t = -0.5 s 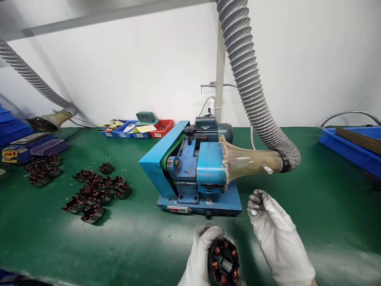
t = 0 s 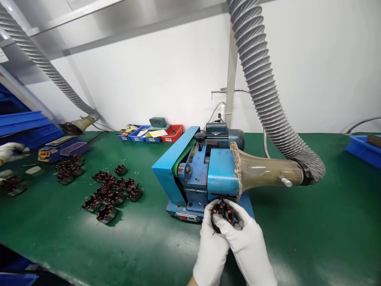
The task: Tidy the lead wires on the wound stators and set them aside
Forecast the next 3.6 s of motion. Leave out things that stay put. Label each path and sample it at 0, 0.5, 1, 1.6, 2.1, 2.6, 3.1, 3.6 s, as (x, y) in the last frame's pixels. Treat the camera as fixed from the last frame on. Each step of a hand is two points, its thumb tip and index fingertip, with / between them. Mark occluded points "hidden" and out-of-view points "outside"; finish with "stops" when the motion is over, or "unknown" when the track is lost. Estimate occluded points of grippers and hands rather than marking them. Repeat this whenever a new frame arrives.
copper-wound stator: (223, 215) (225, 215) (177, 247) hidden hidden hidden hidden hidden
bunch of wound stators: (111, 194) (111, 194) (111, 194) (111, 194) (111, 194) (111, 194) (97, 196) (73, 184)
left hand: (226, 222)/(217, 204) (228, 221)/(222, 206) (162, 243)/(192, 235) (108, 236)/(98, 233) unknown
right hand: (215, 213)/(220, 202) (219, 215)/(223, 207) (209, 249)/(210, 234) (188, 217)/(190, 213) (176, 239)/(181, 226) (135, 217)/(145, 203) (121, 203)/(127, 179) (101, 187)/(116, 172)

